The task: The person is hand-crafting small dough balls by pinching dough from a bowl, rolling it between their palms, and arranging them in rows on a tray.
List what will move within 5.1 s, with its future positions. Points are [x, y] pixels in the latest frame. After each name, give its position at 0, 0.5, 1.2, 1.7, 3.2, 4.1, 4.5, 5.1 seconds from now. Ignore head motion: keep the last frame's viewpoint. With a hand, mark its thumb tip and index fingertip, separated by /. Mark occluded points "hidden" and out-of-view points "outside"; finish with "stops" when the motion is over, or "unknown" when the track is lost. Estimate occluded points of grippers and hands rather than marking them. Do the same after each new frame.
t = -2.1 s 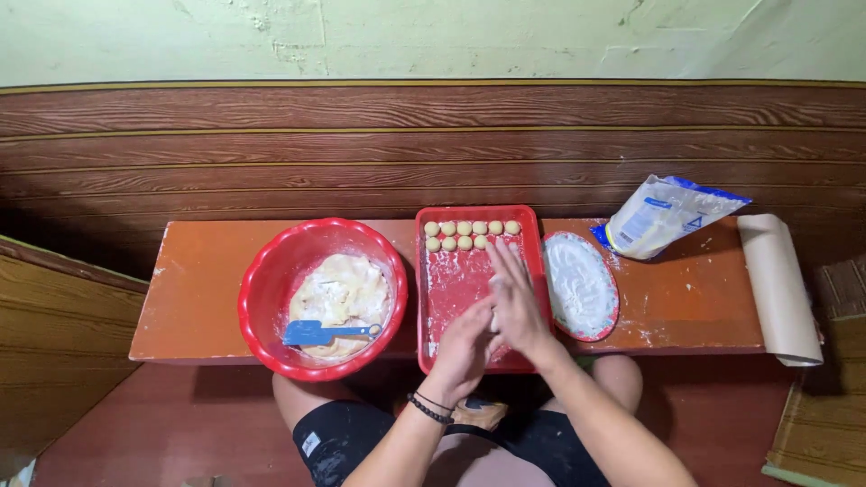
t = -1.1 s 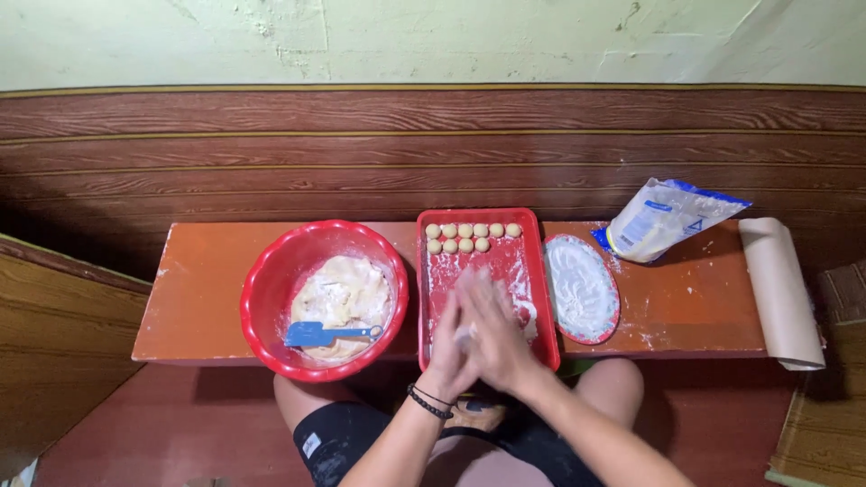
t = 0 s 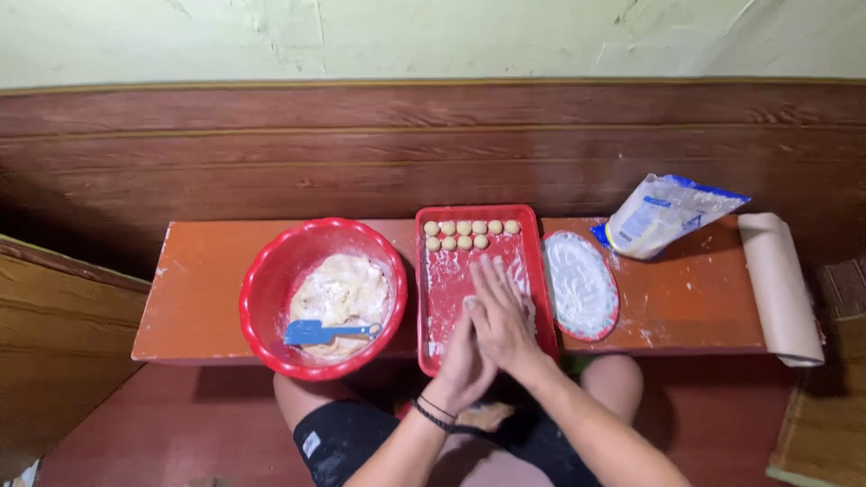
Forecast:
small dough ball: hidden hidden [471, 320] hidden hidden [480, 326] [512, 274] [498, 244]
left hand: [471, 301]/[504, 283] [441, 289]/[493, 281] [468, 290]/[482, 288] [452, 300]/[493, 289] [485, 310]/[515, 303] [459, 292]/[493, 291] [477, 343]/[480, 351] [480, 343]/[480, 344]
right hand: [471, 297]/[473, 260] [451, 333]/[439, 299] [505, 300]/[491, 265] [468, 320]/[466, 276] [463, 323]/[460, 282] [476, 337]/[475, 312] [506, 282]/[505, 265] [494, 253]/[504, 236]

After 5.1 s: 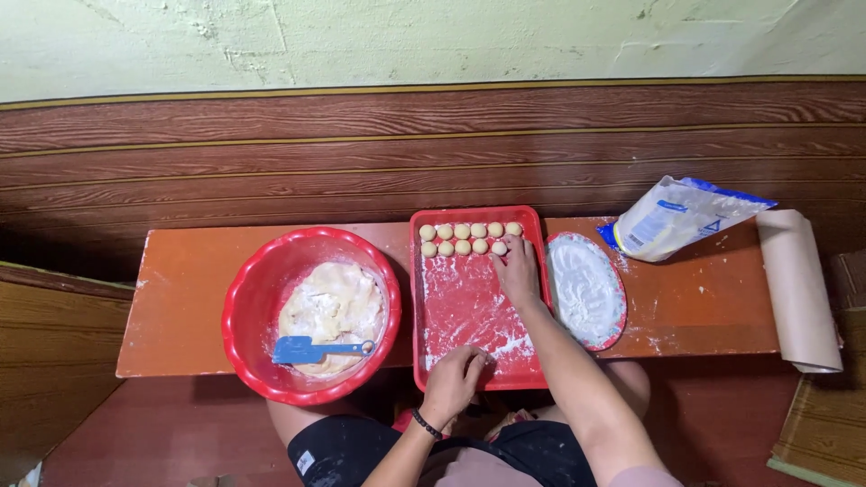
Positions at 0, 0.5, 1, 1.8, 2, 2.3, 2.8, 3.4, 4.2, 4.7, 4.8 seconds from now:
blue spatula: [317, 350] [317, 350] [317, 350] [317, 350] [317, 350] [317, 350] [317, 350] [317, 350] [329, 280] [337, 288] [339, 294]
left hand: [479, 359]/[480, 359] [478, 362]/[477, 361] [472, 356]/[471, 360] [482, 339]/[480, 336] [489, 346]/[484, 341] [483, 359]/[465, 323] [505, 329]/[513, 290] [321, 311]/[326, 291] [336, 308]/[313, 290] [321, 313]/[313, 298] [317, 316]/[311, 298]
right hand: [494, 257]/[506, 239] [497, 258]/[507, 236] [504, 260]/[500, 235] [508, 305]/[499, 300] [507, 344]/[497, 333] [499, 356]/[483, 323] [517, 308]/[500, 291] [385, 335]/[370, 324] [359, 305]/[349, 287] [364, 305]/[354, 290] [365, 306]/[355, 295]

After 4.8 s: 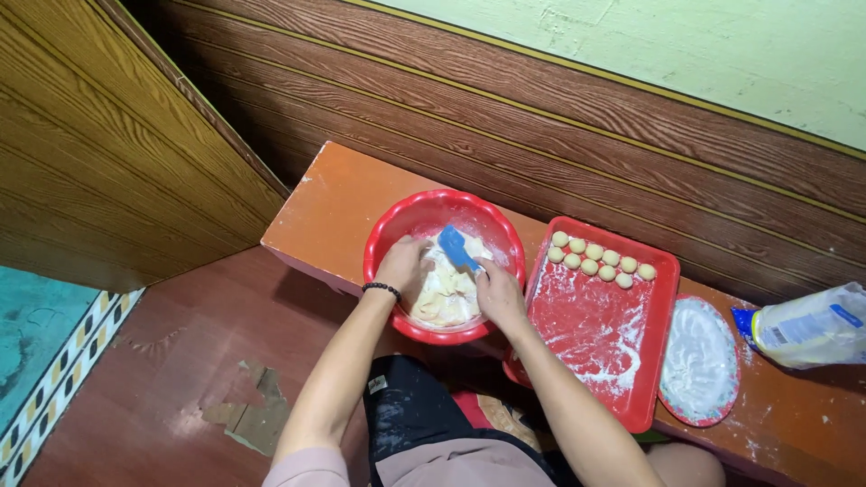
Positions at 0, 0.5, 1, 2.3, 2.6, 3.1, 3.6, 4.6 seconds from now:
blue spatula: [461, 254] [450, 265] [440, 273] [453, 297] stops
flattened piece of dough: hidden hidden hidden [565, 336] [581, 357] hidden hidden [603, 361]
left hand: [431, 265]/[430, 247] [419, 259]/[420, 252] [419, 261]/[420, 254] [552, 323]/[559, 341] [572, 319]/[577, 346] [596, 351]/[604, 364] [608, 353]/[621, 345] [600, 330]/[619, 332]
right hand: [482, 275]/[473, 262] [461, 288]/[454, 273] [454, 295]/[448, 284] [565, 350]/[572, 323] [586, 388]/[585, 362] [621, 373]/[632, 348] [610, 342]/[624, 300] [591, 378]/[629, 337]

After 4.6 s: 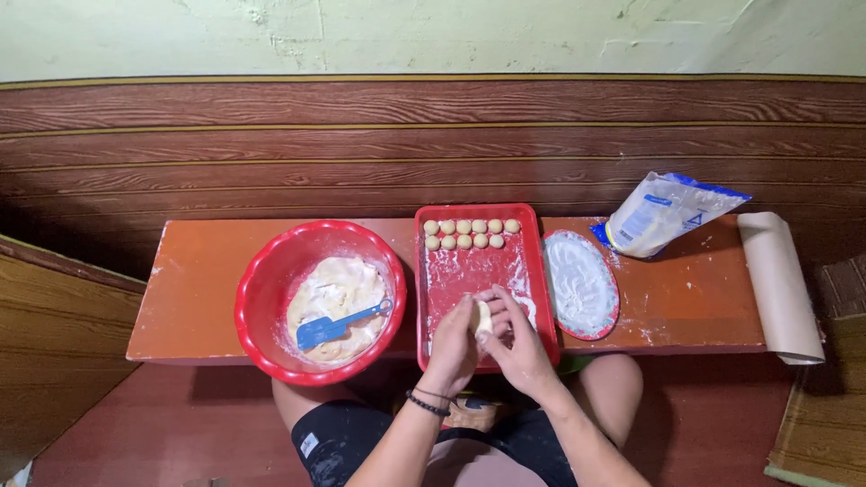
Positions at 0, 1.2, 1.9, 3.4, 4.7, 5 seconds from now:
flattened piece of dough: [483, 319] [482, 341] [479, 327] [438, 285] [506, 290] [455, 307]
left hand: [468, 294]/[488, 288] [497, 356]/[501, 340] [489, 331]/[484, 322] [434, 336]/[441, 328] [427, 337]/[417, 330] [427, 339]/[417, 331]
right hand: [480, 339]/[496, 288] [481, 323]/[464, 316] [490, 333]/[479, 321] [450, 304]/[435, 285] [505, 310]/[504, 295] [460, 331]/[452, 317]

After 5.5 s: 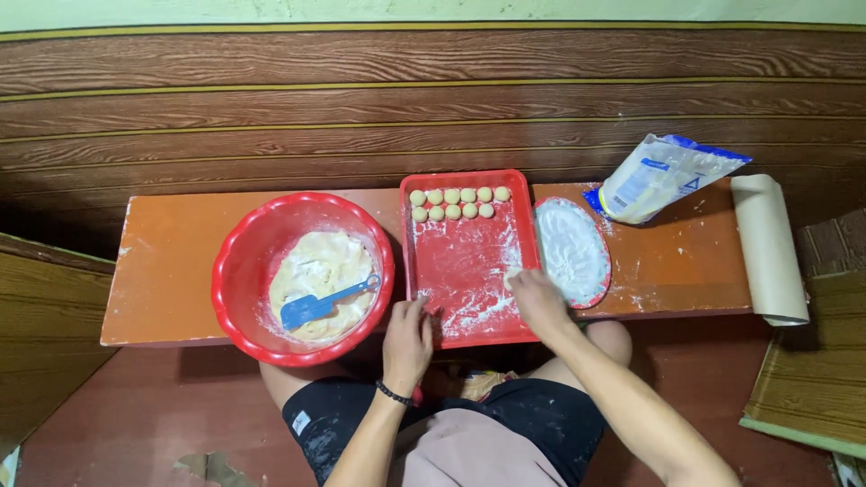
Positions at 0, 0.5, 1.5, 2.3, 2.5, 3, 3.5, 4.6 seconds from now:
flattened piece of dough: [511, 280] [468, 301] [472, 297] [473, 299] [478, 306] [478, 294] [479, 303] [473, 298]
left hand: [427, 321]/[429, 298] [464, 300]/[460, 287] [476, 302]/[476, 294] [484, 312]/[478, 306] [480, 304]/[484, 304] [480, 310]/[476, 299] [475, 310]/[477, 305] [476, 300]/[476, 299]
right hand: [517, 290]/[510, 283] [480, 291]/[470, 280] [484, 271]/[460, 269] [483, 268]/[454, 269] [475, 281]/[460, 274] [487, 269]/[468, 258] [481, 284]/[466, 268] [480, 300]/[475, 290]

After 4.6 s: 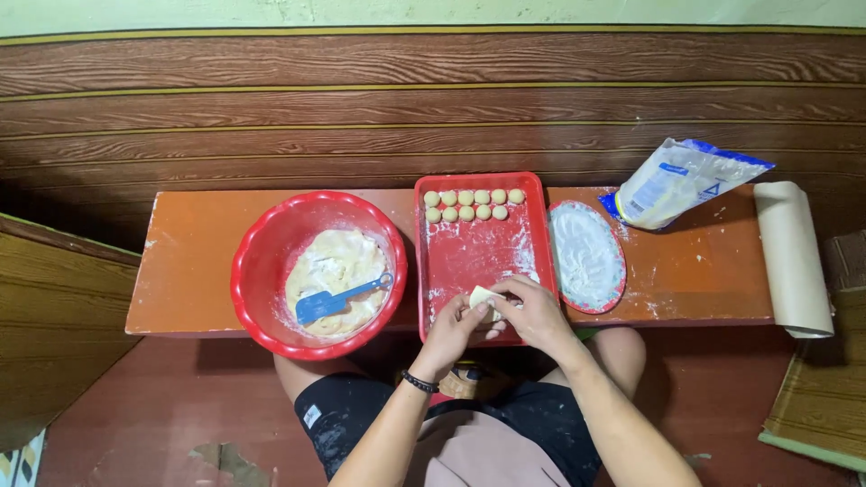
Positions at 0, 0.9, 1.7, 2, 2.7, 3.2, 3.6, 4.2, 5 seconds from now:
left hand: [487, 302]/[487, 301] [471, 293]/[476, 278] [479, 306]/[471, 290] [481, 308]/[476, 296] [496, 318]/[498, 309] [494, 308]/[500, 303] [489, 304]/[496, 306] [490, 303]/[496, 310] [496, 319]/[497, 311]
right hand: [491, 303]/[487, 292] [493, 295]/[489, 279] [491, 297]/[490, 280] [491, 304]/[486, 285] [478, 294]/[482, 307] [484, 281]/[478, 299] [485, 282]/[470, 282] [486, 289]/[470, 280] [495, 286]/[479, 274]

